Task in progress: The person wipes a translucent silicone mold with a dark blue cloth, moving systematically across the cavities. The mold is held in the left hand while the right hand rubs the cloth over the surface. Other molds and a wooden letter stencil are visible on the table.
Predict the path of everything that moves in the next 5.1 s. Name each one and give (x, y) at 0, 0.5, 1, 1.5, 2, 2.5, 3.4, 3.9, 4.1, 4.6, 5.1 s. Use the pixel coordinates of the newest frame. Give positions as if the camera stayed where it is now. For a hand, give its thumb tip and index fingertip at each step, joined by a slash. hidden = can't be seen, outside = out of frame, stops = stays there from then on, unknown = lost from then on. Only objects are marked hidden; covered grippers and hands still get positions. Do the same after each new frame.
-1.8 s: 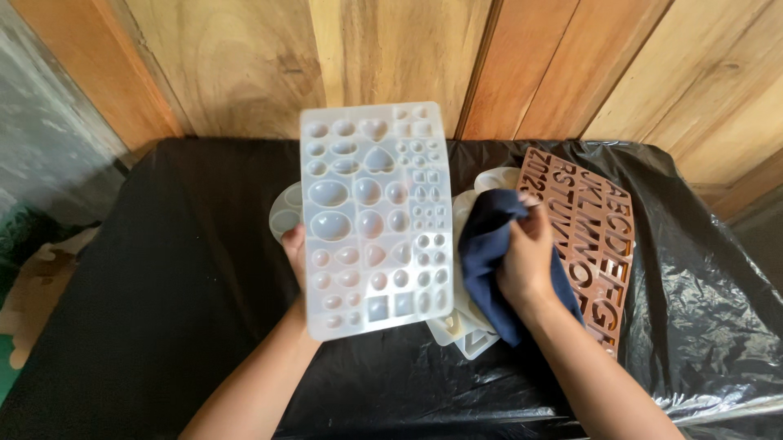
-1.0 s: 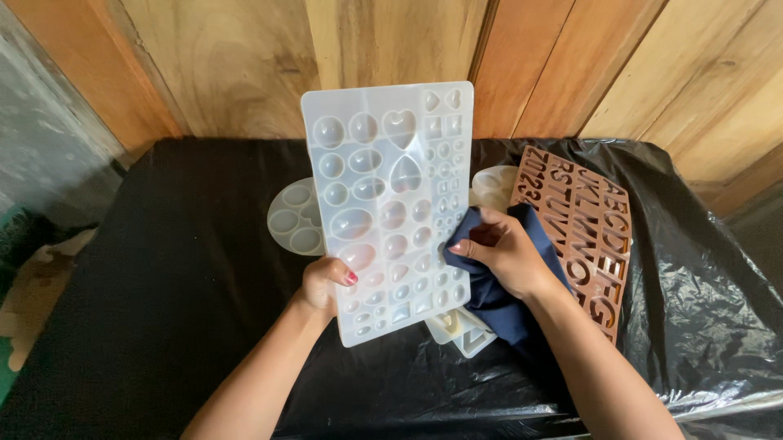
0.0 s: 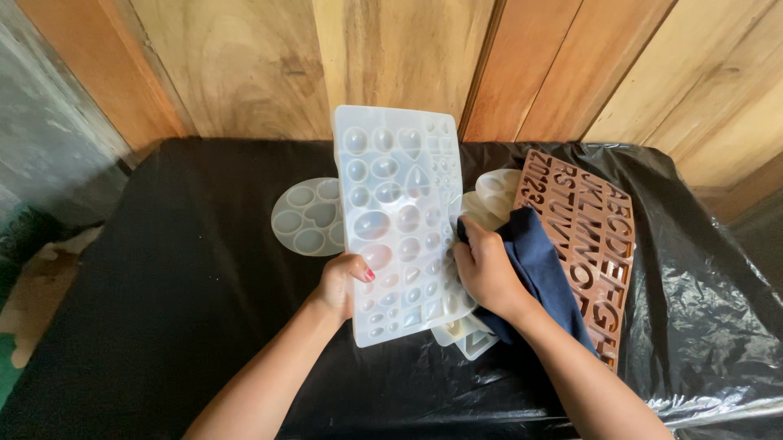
translucent rectangular silicone gem mold: (401, 222) (372, 202) (380, 209) (383, 211) (398, 219) (374, 203) (357, 200) (385, 222) (394, 224) (404, 222) (383, 209)
dark blue cloth: (533, 269) (498, 261) (528, 270) (531, 270) (531, 269) (517, 274) (526, 267) (529, 270) (533, 269) stops
left hand: (368, 278)/(391, 251) (334, 242)/(366, 212) (355, 243)/(384, 219) (358, 241)/(389, 214) (361, 247)/(396, 216) (332, 220)/(363, 195) (324, 213)/(357, 193) (354, 226)/(388, 206) (361, 229)/(393, 212) (363, 232)/(396, 217) (327, 226)/(364, 215)
right hand: (463, 248)/(457, 247) (511, 206)/(510, 171) (445, 240)/(453, 222) (416, 266)/(436, 229) (422, 276)/(445, 261) (463, 227)/(473, 235) (401, 294)/(437, 242) (420, 282)/(443, 258) (420, 278)/(445, 260) (443, 249)/(461, 267) (443, 273)/(474, 271)

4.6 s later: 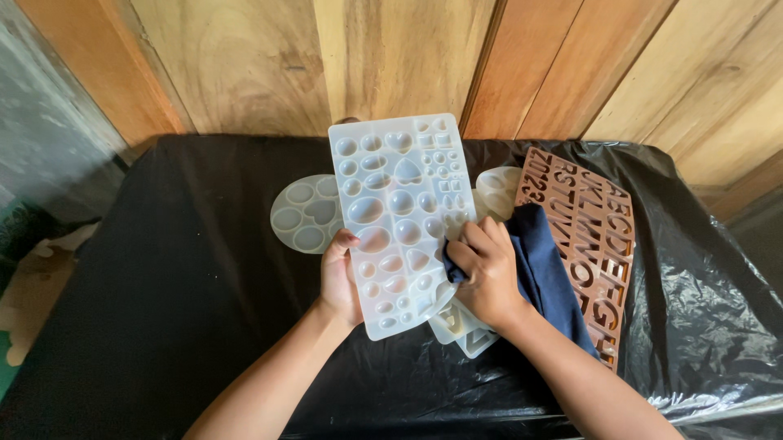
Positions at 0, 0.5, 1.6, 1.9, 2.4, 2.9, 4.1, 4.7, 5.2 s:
translucent rectangular silicone gem mold: (404, 220) (383, 208) (358, 189) (370, 193) (379, 198) (394, 215) (383, 203) (384, 208) (393, 211)
dark blue cloth: (536, 269) (537, 268) (530, 260) (510, 269) (506, 274) (524, 274) (506, 274) stops
left hand: (363, 230)/(396, 216) (326, 224)/(364, 213) (325, 226)/(350, 198) (332, 228)/(363, 202) (342, 236)/(374, 207) (362, 240)/(393, 216) (345, 238)/(369, 206) (344, 240)/(371, 208) (353, 245)/(387, 211)
right hand: (443, 248)/(461, 266) (443, 272)/(474, 270) (436, 242)/(459, 228) (462, 224)/(463, 229) (452, 246)/(455, 233) (458, 229)/(473, 215) (483, 217)/(485, 205) (468, 238)/(478, 220) (470, 239)/(471, 227)

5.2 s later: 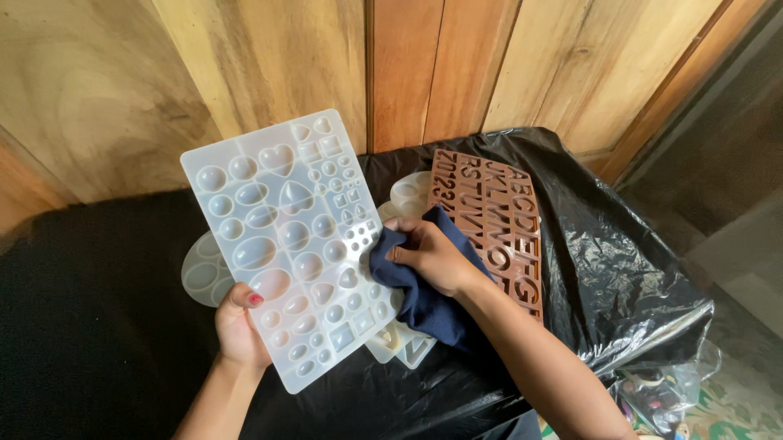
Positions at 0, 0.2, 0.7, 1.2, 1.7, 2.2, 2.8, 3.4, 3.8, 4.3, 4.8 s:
translucent rectangular silicone gem mold: (295, 248) (299, 250) (306, 250) (311, 253) (296, 249) (284, 243) (276, 244) (277, 248) (282, 245) (300, 250) (297, 252)
dark blue cloth: (426, 286) (425, 285) (453, 266) (454, 266) (445, 274) (419, 268) (440, 270) (432, 273) (436, 273) (441, 270) (449, 268)
left hand: (258, 294)/(290, 250) (264, 300)/(292, 259) (278, 300)/(308, 259) (286, 303)/(316, 266) (270, 282)/(297, 256) (251, 285)/(278, 256) (260, 273)/(287, 244) (269, 266)/(296, 245) (283, 268)/(308, 250) (296, 273)/(320, 257) (288, 265)/(318, 243)
right hand: (382, 256)/(381, 244) (381, 256)/(380, 247) (378, 254)/(386, 256) (383, 256)/(381, 260) (392, 235)/(385, 215) (407, 208)/(396, 195) (394, 232)/(393, 224) (329, 283)/(326, 256) (333, 286)/(325, 273) (343, 297)/(346, 295) (379, 275)/(346, 274)

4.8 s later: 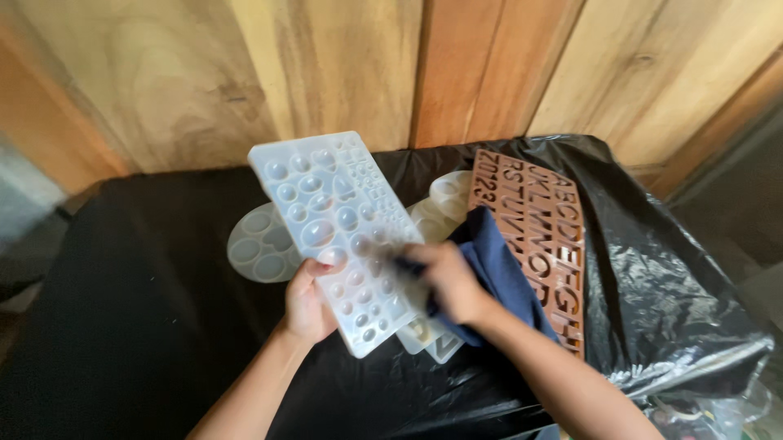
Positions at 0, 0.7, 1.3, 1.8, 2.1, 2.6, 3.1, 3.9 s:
translucent rectangular silicone gem mold: (345, 237) (329, 229) (332, 234) (348, 237) (351, 237) (344, 226) (330, 227) (354, 230)
dark blue cloth: (492, 269) (483, 267) (483, 268) (486, 270) (486, 267) (467, 252) (470, 268) (489, 266)
left hand: (336, 248)/(365, 231) (328, 248)/(352, 232) (331, 246)/(353, 235) (338, 248)/(356, 237) (338, 249)/(355, 241) (329, 246)/(345, 232) (332, 254)/(351, 238) (359, 277)/(377, 249)
right hand: (420, 268)/(388, 264) (396, 255)/(386, 247) (397, 258)/(383, 252) (394, 264)/(385, 265) (405, 259)/(391, 273) (481, 207)/(469, 214) (432, 226)/(432, 218) (414, 250)/(412, 232)

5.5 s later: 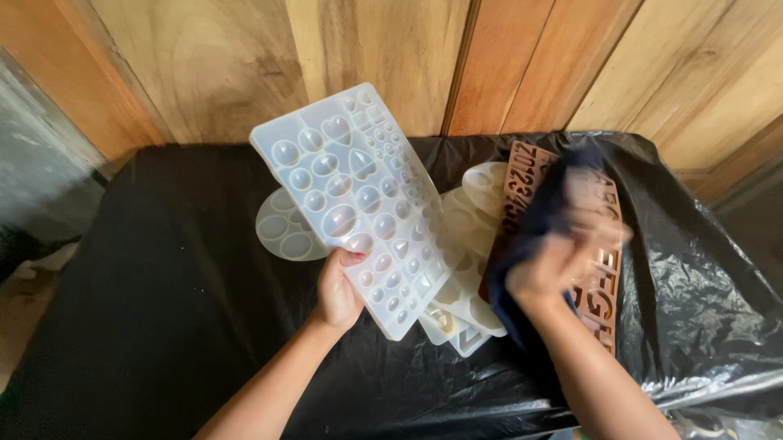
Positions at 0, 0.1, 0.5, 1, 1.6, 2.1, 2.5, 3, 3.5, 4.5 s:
translucent rectangular silicone gem mold: (361, 210) (361, 207) (372, 210) (387, 216) (368, 209) (369, 207) (367, 220) (371, 222) (367, 218) (368, 215)
dark blue cloth: (536, 251) (523, 246) (521, 248) (522, 246) (521, 253) (502, 263) (496, 253) (496, 251) (494, 250) (503, 248)
left hand: (359, 251)/(379, 222) (365, 246)/(380, 220) (384, 269)/(393, 228) (398, 276)/(396, 234) (370, 248)/(384, 220) (367, 246)/(381, 222) (357, 222)/(376, 207) (361, 216)/(375, 211) (364, 221)/(372, 215) (364, 221)/(379, 212)
right hand: (605, 238)/(601, 239) (478, 223)/(464, 222) (427, 238)/(447, 208) (434, 248)/(442, 230) (458, 232)/(456, 221) (479, 223)/(499, 210) (400, 265)/(399, 242) (390, 269)/(394, 246) (391, 271)/(400, 260) (420, 254)/(413, 245)

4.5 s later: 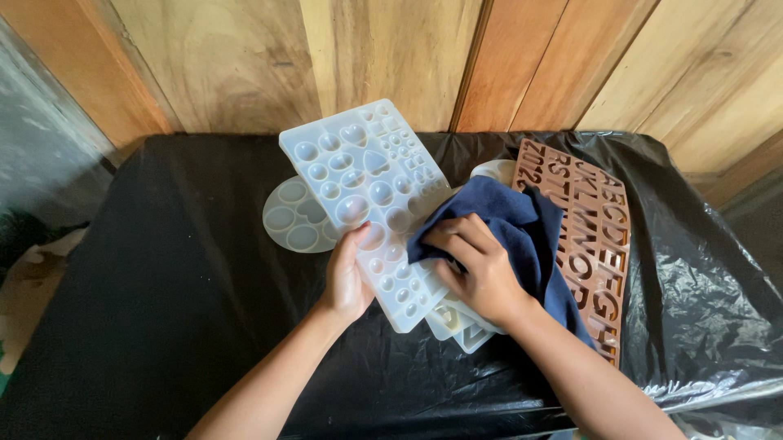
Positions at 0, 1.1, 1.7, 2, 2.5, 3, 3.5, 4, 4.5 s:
translucent rectangular silicone gem mold: (379, 210) (381, 208) (387, 210) (387, 211) (382, 212) (390, 214) (385, 213) (364, 197) (316, 175)
dark blue cloth: (514, 247) (514, 251) (519, 261) (514, 261) (514, 254) (517, 256) (528, 261) (492, 251) (538, 228)
left hand: (376, 215)/(391, 207) (387, 239)/(387, 221) (394, 240)/(396, 221) (395, 240)/(395, 222) (399, 243)/(400, 221) (401, 246)/(400, 219) (383, 217)/(390, 208) (328, 192)/(373, 189) (341, 215)/(357, 213)
right hand: (431, 251)/(423, 241) (426, 242)/(422, 236) (481, 212)/(473, 217) (496, 226)/(489, 234) (424, 254)/(421, 241) (434, 250)/(428, 253) (471, 223)/(460, 223) (405, 279)/(374, 268) (589, 210)/(612, 208)

